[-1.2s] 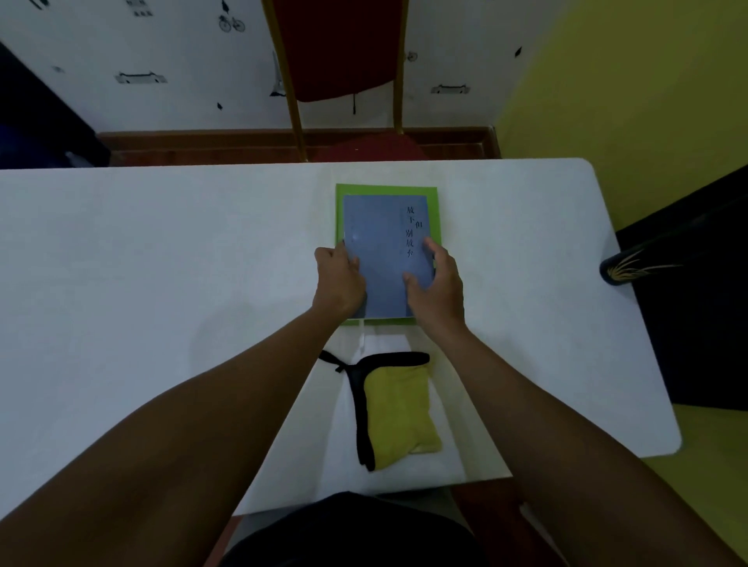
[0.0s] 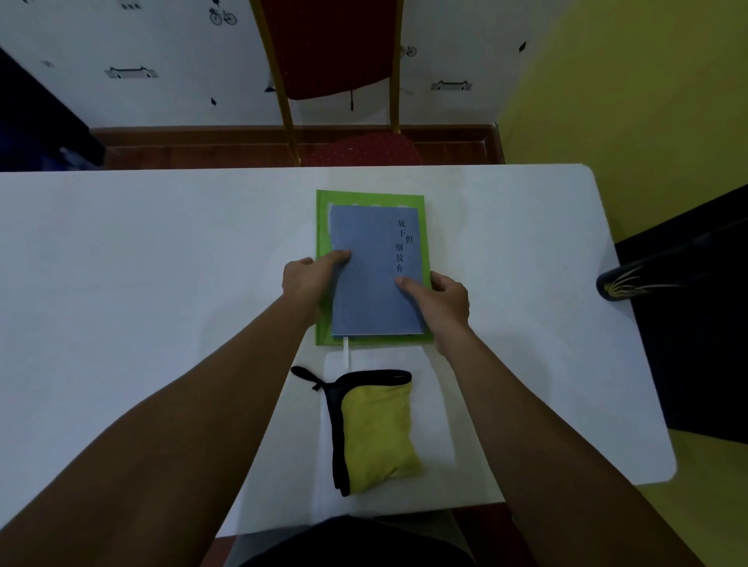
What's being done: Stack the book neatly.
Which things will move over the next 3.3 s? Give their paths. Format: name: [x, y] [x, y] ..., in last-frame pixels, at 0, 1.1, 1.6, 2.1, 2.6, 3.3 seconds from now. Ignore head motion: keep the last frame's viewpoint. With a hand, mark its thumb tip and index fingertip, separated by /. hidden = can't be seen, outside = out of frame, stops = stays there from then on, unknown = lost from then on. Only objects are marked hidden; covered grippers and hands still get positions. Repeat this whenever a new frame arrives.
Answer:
stack of blue and green books: [374, 269] [396, 268] [393, 267] [467, 272] [556, 327] [561, 328]
left hand: [352, 247]/[332, 265] [361, 306]/[339, 246] [350, 301]/[339, 256] [447, 295]/[413, 258] [542, 325]/[514, 317] [536, 331]/[506, 327]
right hand: [399, 278]/[412, 278] [410, 309]/[442, 262] [406, 307]/[439, 266] [492, 306]/[513, 269] [581, 340]/[581, 327] [576, 331]/[582, 325]

